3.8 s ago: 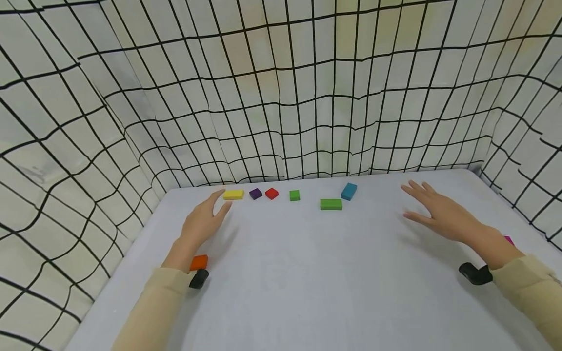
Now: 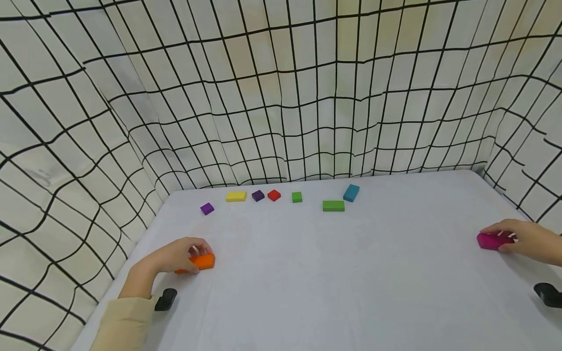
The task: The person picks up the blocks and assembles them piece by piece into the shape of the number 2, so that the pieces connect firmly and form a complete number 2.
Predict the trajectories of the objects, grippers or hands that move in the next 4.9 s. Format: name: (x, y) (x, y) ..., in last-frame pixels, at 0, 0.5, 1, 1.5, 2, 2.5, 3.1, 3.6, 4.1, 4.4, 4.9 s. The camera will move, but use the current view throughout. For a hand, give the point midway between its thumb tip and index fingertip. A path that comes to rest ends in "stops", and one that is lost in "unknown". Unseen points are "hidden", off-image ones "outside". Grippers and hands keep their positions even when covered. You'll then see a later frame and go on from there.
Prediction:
long orange block: (196, 263) (203, 261) (210, 260) (216, 258) (222, 258) (231, 256) (243, 257) (249, 261) (258, 266) (263, 269) (272, 274)
magenta rectangular block: (494, 242) (481, 239) (467, 238) (453, 239) (437, 241) (424, 244) (409, 248) (397, 252) (392, 258) (391, 262) (386, 265)
left hand: (194, 264) (203, 261) (209, 260) (214, 259) (220, 258) (230, 255) (242, 257) (248, 261) (256, 267) (261, 269) (270, 274)
right hand: (482, 241) (466, 239) (450, 239) (435, 240) (419, 242) (405, 246) (390, 250) (379, 255) (374, 262) (372, 264) (367, 268)

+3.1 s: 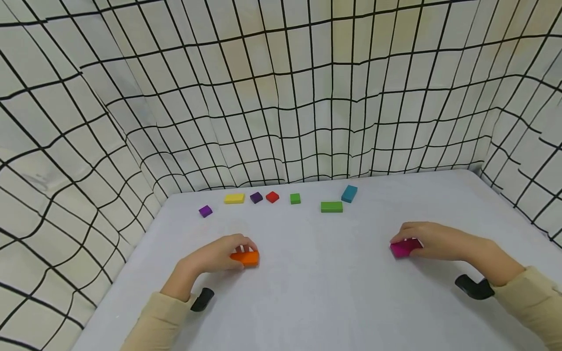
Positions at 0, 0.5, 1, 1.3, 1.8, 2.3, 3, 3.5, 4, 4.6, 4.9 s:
long orange block: (241, 258) (247, 262) (256, 268) (261, 270) (270, 276) (279, 280) (296, 282) (305, 281) (312, 277) stops
magenta rectangular block: (406, 248) (394, 252) (389, 258) (388, 262) (383, 265) (376, 276) (366, 278) (358, 277) (353, 274) stops
left hand: (240, 259) (246, 263) (255, 268) (259, 271) (268, 275) (278, 281) (294, 283) (304, 283) (310, 278) (301, 280) (286, 280)
right hand: (388, 250) (377, 255) (372, 262) (371, 264) (365, 269) (357, 277) (348, 279) (340, 278) (336, 276) (341, 275) (347, 274)

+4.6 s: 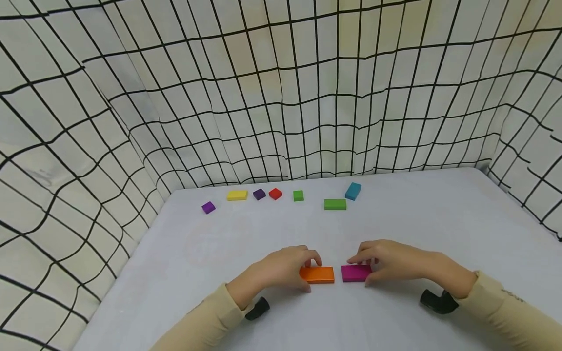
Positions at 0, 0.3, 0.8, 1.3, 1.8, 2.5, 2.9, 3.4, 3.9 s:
left hand: (304, 278) (289, 277) (288, 275) (290, 274) (290, 275) (288, 260) (290, 228) (302, 209) (311, 203)
right hand: (344, 274) (350, 273) (347, 271) (346, 272) (346, 272) (341, 272) (328, 271) (324, 273) (324, 271)

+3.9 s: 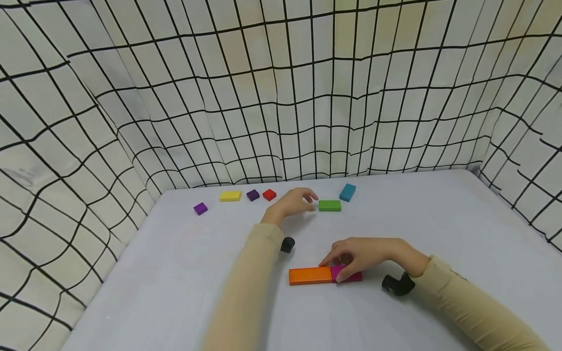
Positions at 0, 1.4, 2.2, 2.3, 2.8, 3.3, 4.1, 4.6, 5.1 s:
green rectangular block: (329, 206) (330, 206) (324, 205) (322, 206) (313, 203) (312, 211) (308, 219) (304, 229) (302, 239)
left hand: (305, 204) (317, 205) (312, 206) (311, 205) (299, 203) (299, 211) (296, 220) (292, 231) (291, 239)

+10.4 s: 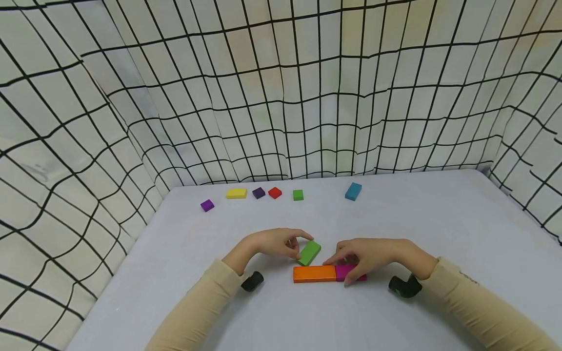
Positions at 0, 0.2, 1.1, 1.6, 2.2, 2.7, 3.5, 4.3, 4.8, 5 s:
left hand: (296, 249) (296, 249) (296, 249) (296, 249) (295, 248) (288, 251) (289, 258) stops
right hand: (324, 274) (324, 274) (319, 275) (316, 275) (318, 273) (326, 249) (344, 199) (344, 189) stops

